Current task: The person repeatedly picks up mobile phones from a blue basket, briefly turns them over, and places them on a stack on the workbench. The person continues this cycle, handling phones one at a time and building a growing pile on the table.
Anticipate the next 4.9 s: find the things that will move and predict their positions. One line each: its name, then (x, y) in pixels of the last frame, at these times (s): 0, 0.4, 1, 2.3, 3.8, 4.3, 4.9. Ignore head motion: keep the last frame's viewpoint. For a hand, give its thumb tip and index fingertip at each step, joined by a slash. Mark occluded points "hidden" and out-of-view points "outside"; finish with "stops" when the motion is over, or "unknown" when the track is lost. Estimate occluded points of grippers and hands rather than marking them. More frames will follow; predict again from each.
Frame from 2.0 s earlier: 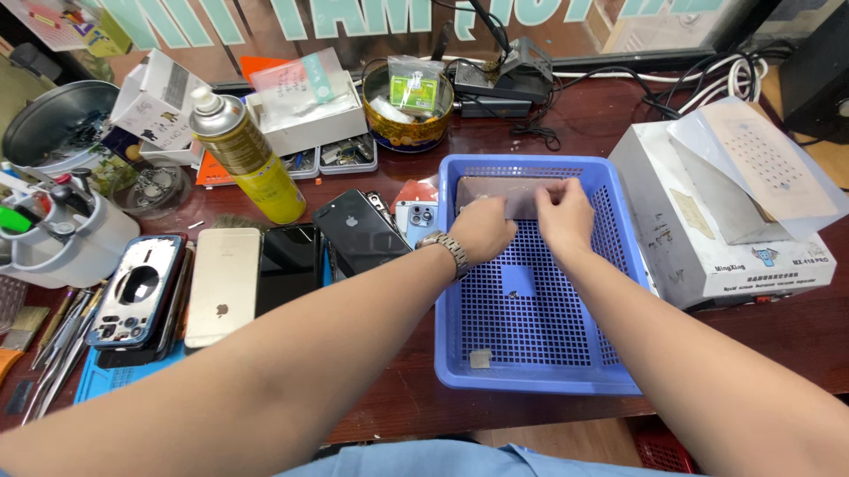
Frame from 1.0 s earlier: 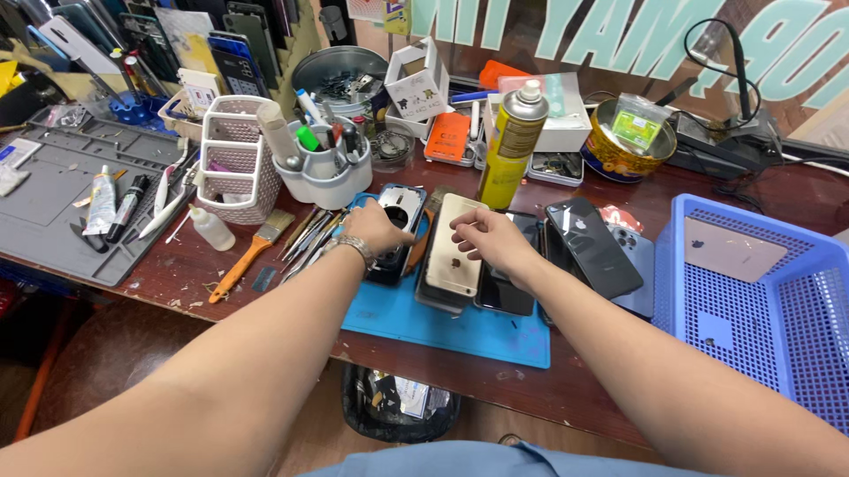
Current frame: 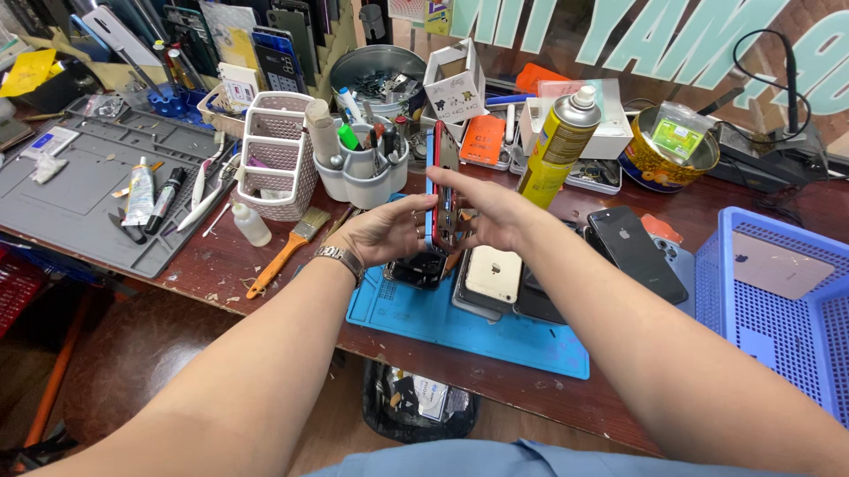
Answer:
blue phone housing frame: (431, 188) (454, 188) (455, 168) (569, 225) (847, 304) outside hidden
red phone housing frame: (444, 186) (472, 186) (551, 184) (604, 234) outside outside (848, 334)
left hand: (431, 197)/(449, 198) (454, 195)/(473, 197) (427, 162)/(478, 163) (576, 213)/(585, 203) (838, 338)/(833, 316) (842, 317)/(835, 304) (641, 204)/(643, 201)
right hand: (434, 172)/(432, 195) (462, 166)/(462, 186) (582, 150)/(516, 161) (606, 214)/(617, 208) outside outside (666, 228)/(663, 215)

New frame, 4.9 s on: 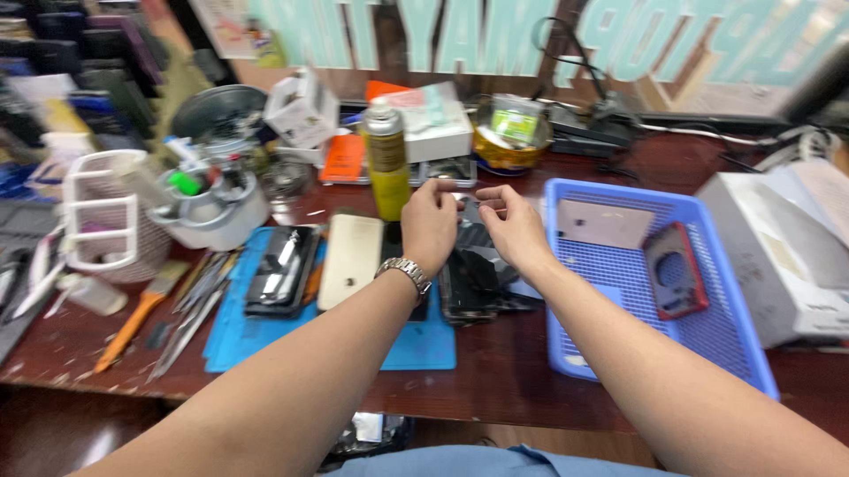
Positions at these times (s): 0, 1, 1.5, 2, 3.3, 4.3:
black phone screen assembly: (281, 268) (293, 261) (254, 205) (273, 226) (226, 247) (273, 225)
white iPhone body: hidden hidden hidden hidden (221, 220) (274, 190)
phone display panel with sticker: hidden hidden (218, 293) (218, 293) (207, 221) (319, 174)
left hand: (448, 192)/(454, 189) (304, 262)/(275, 247) (226, 201)/(256, 202) (254, 216)/(272, 216) (197, 200)/(234, 206) (215, 148)/(294, 165)
right hand: (483, 209)/(482, 197) (322, 247)/(320, 243) (300, 197)/(294, 192) (319, 196)/(317, 199) (273, 223)/(267, 228) (397, 186)/(383, 182)

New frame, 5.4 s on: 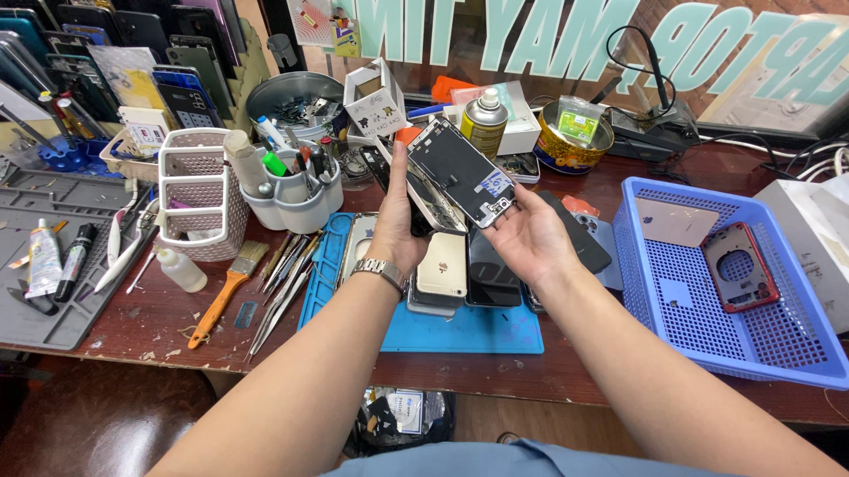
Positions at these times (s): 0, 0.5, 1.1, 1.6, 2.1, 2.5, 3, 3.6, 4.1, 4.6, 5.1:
black phone screen assembly: (385, 179) (372, 183) (366, 182) (402, 181) (439, 181) (440, 175) (439, 173) (500, 191) (634, 212) (680, 238) (672, 242)
white iPhone body: (427, 192) (422, 204) (423, 205) (421, 207) (459, 189) (460, 189) (456, 187) (525, 205) (720, 232) (723, 256) (726, 252)
phone display panel with sticker: (460, 171) (453, 179) (442, 184) (442, 191) (487, 210) (490, 201) (483, 204) hidden hidden hidden hidden
left hand: (397, 144)/(440, 150) (394, 158)/(424, 169) (391, 158)/(407, 177) (399, 156)/(443, 177) (467, 169)/(479, 191) (472, 167)/(475, 183) (469, 170)/(473, 184) (557, 200)/(499, 200) (645, 213)/(644, 210) (693, 240)/(683, 229) (674, 241)/(667, 231)
right hand: (519, 185)/(494, 179) (513, 172)/(490, 164) (492, 173)/(473, 159) (439, 229)/(433, 192) (478, 233)/(487, 209) (486, 228)/(500, 202) (472, 233)/(478, 210) (534, 249)/(542, 231) (746, 248)/(721, 233) (743, 284)/(757, 265) (756, 264)/(759, 242)

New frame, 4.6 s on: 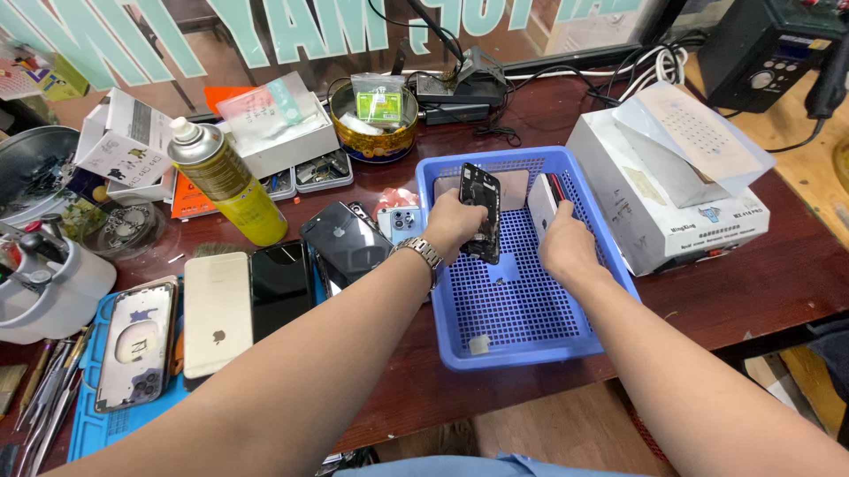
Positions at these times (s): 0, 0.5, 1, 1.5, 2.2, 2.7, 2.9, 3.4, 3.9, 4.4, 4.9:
black phone screen assembly: (480, 212) (487, 212) (492, 214) (550, 227) (556, 197) (548, 236) stops
white iPhone body: (541, 209) (535, 208) (548, 224) (565, 219) (566, 190) (562, 220) stops
silver phone housing with round hole: (137, 344) (137, 344) (137, 344) (137, 344) (137, 344) (137, 344) (137, 344) (137, 344) (158, 334) (53, 323) (355, 225)
left hand: (484, 215)/(478, 203) (479, 215)/(476, 203) (491, 214)/(482, 204) (556, 232)/(534, 215) (551, 219)/(535, 206) (364, 200)/(365, 189) (226, 242)/(226, 235) (196, 299)/(197, 301) (165, 329)/(109, 322) outside/(26, 310) (284, 222)/(307, 215)
right hand: (554, 240)/(566, 214) (553, 220)/(552, 194) (568, 209)/(566, 192) (595, 215)/(591, 210) (575, 217)/(575, 204) (395, 211)/(394, 206) (304, 251)/(300, 247) (238, 299)/(240, 291) (184, 318)/(190, 309) (114, 256)/(118, 227) (401, 193)/(397, 191)

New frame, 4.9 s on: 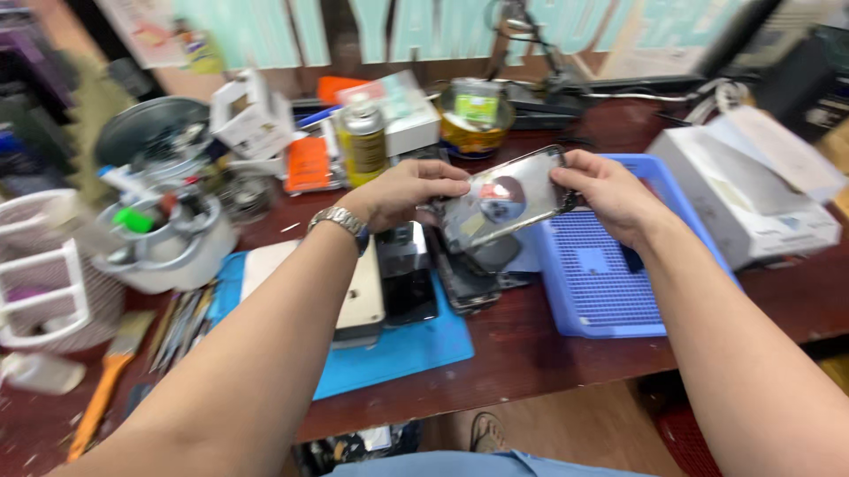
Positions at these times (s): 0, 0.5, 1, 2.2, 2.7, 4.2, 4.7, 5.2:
silver phone housing with round hole: (504, 199) (625, 188) (590, 199) (589, 187) stops
pink iPhone Plus with sticker: (265, 265) (265, 265) (265, 265) (265, 265) (267, 300) (338, 262) (430, 246) (589, 181)
left hand: (462, 186)/(470, 184) (589, 162)/(590, 167) (568, 184)/(567, 182) (497, 193)/(501, 187) (291, 264)/(286, 256) (310, 267)/(308, 253) (413, 245)/(416, 230) (570, 173)/(563, 165)
right hand: (554, 173)/(546, 172) (683, 163)/(675, 154) (653, 193)/(648, 184) (512, 191)/(512, 185) (350, 252)/(344, 253) (336, 237)/(333, 231) (456, 201)/(443, 196) (647, 178)/(643, 171)

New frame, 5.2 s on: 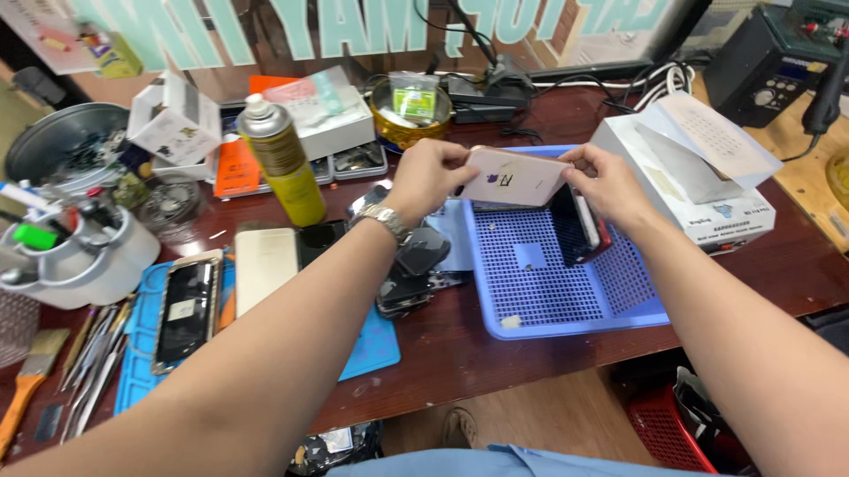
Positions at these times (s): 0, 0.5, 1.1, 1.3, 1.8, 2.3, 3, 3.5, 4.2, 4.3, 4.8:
pink iPhone Plus with sticker: (515, 176) (530, 197) (523, 194) (524, 194) (531, 189) stops
gold iPhone Plus: (265, 268) (265, 268) (265, 268) (265, 268) (265, 268) (265, 268) (273, 274) (275, 251) (325, 281) (324, 283) (367, 257)
dark gray phone: hidden hidden hidden hidden hidden hidden (260, 327) (231, 299) (273, 300) (280, 336) (339, 285)
left hand: (476, 172)/(472, 162) (490, 190)/(491, 189) (484, 174)/(488, 166) (487, 169)/(494, 152) (446, 187)/(440, 175) (244, 272)/(233, 267) (262, 258)/(264, 255) (208, 258)/(221, 254) (266, 240)/(293, 241) (284, 263)/(309, 254) (339, 246)/(363, 235)
right hand: (565, 172)/(562, 164) (578, 186)/(575, 181) (571, 179)/(571, 169) (571, 182)/(572, 171) (456, 177)/(459, 159) (304, 275)/(290, 271) (264, 300)/(276, 279) (298, 253)/(293, 246) (315, 255)/(304, 251) (306, 260)/(297, 246) (374, 206)/(377, 208)

